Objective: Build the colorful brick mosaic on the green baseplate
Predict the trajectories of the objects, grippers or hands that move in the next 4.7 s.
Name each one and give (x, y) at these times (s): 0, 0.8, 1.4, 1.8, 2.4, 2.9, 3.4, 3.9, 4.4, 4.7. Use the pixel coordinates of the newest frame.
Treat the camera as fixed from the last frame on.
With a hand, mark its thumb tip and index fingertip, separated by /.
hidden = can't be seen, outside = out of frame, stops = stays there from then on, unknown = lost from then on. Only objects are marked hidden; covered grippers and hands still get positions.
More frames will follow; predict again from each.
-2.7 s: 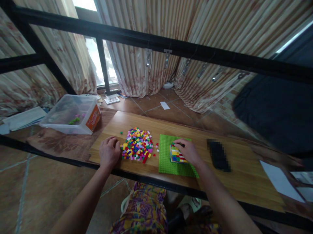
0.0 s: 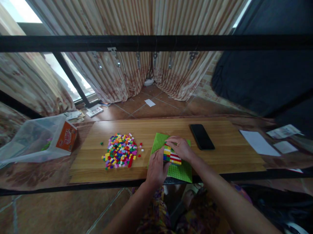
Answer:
green baseplate with brick mosaic: (171, 157) (170, 155) (168, 153) stops
small red brick: (139, 156) (139, 156) (139, 156) (138, 155) (164, 145) (165, 138) (163, 139) (164, 139) hidden hidden
left hand: (168, 163)/(165, 148) (168, 163)/(165, 147) (144, 174)/(145, 160) (104, 171)/(101, 161) (101, 161)/(100, 156) (102, 161)/(102, 156) stops
right hand: (166, 143)/(163, 145) (181, 151)/(179, 145) (160, 166)/(156, 161) (139, 158)/(137, 158) (165, 147)/(162, 147) (165, 139)/(164, 139) (164, 139)/(162, 139) (163, 140)/(162, 140) (151, 139)/(148, 139) (142, 145)/(139, 147)

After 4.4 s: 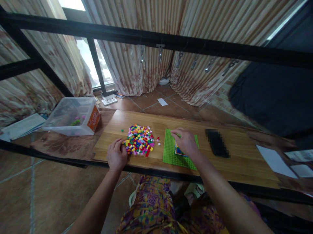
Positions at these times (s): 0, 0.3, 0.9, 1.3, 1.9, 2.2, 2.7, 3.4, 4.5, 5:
small red brick: (158, 138) (158, 138) (176, 138) (181, 139) (177, 138) (178, 138) (178, 138) (179, 137) hidden hidden
small white brick: (159, 144) (159, 144) (159, 144) (159, 144) (159, 144) (159, 144) (159, 144) (159, 144) (175, 143) (181, 139)
right hand: (172, 134)/(169, 134) (159, 138)/(156, 140) (178, 139)/(174, 138) (183, 140)/(181, 139) (178, 139)/(177, 140) (178, 138)/(179, 136) (178, 139)/(178, 138) (179, 139)/(179, 137) (176, 146)/(174, 145) (182, 139)/(180, 139)

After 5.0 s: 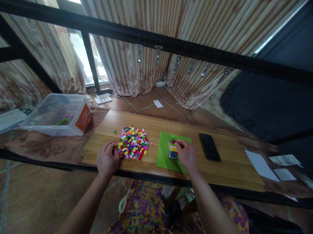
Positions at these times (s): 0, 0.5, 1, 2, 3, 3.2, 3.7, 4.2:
small pink brick: (152, 143) (152, 143) (152, 143) (152, 143) (175, 143) (177, 142) stops
right hand: (177, 143)/(174, 142) (175, 141)/(175, 143) (176, 139)/(177, 139) (165, 141)/(163, 140) (177, 145)/(172, 144) (179, 143)/(176, 143) (177, 142)/(174, 144) (180, 140)/(178, 142)

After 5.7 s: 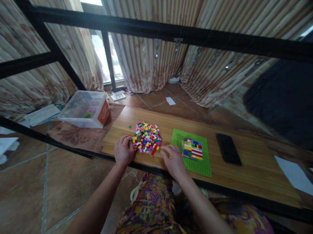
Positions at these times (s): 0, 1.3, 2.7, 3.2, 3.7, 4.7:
right hand: (162, 151)/(159, 150) (196, 145)/(193, 144) (188, 141)/(187, 139) (187, 140)/(186, 138) (173, 149)/(169, 149) (172, 153)/(169, 154)

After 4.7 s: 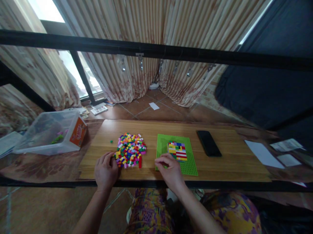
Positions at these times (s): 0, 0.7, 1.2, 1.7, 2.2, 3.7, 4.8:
long red brick: (140, 162) (140, 162) (140, 162) (140, 162) (140, 162) (141, 162) (183, 145)
right hand: (157, 162)/(154, 164) (177, 145)/(171, 142) (176, 146)/(171, 139) (176, 141)/(176, 139) (173, 142)/(171, 143) (136, 167)/(142, 159) (187, 149)/(183, 146)

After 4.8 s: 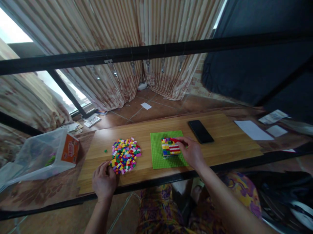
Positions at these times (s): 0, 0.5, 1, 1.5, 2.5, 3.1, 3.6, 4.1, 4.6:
right hand: (178, 142)/(174, 141) (173, 138)/(170, 138) (168, 138)/(167, 139) (167, 137)/(165, 140) (172, 136)/(169, 140) (165, 139)/(163, 139) (135, 160)/(133, 161) (128, 158)/(127, 159) (139, 154)/(139, 157)

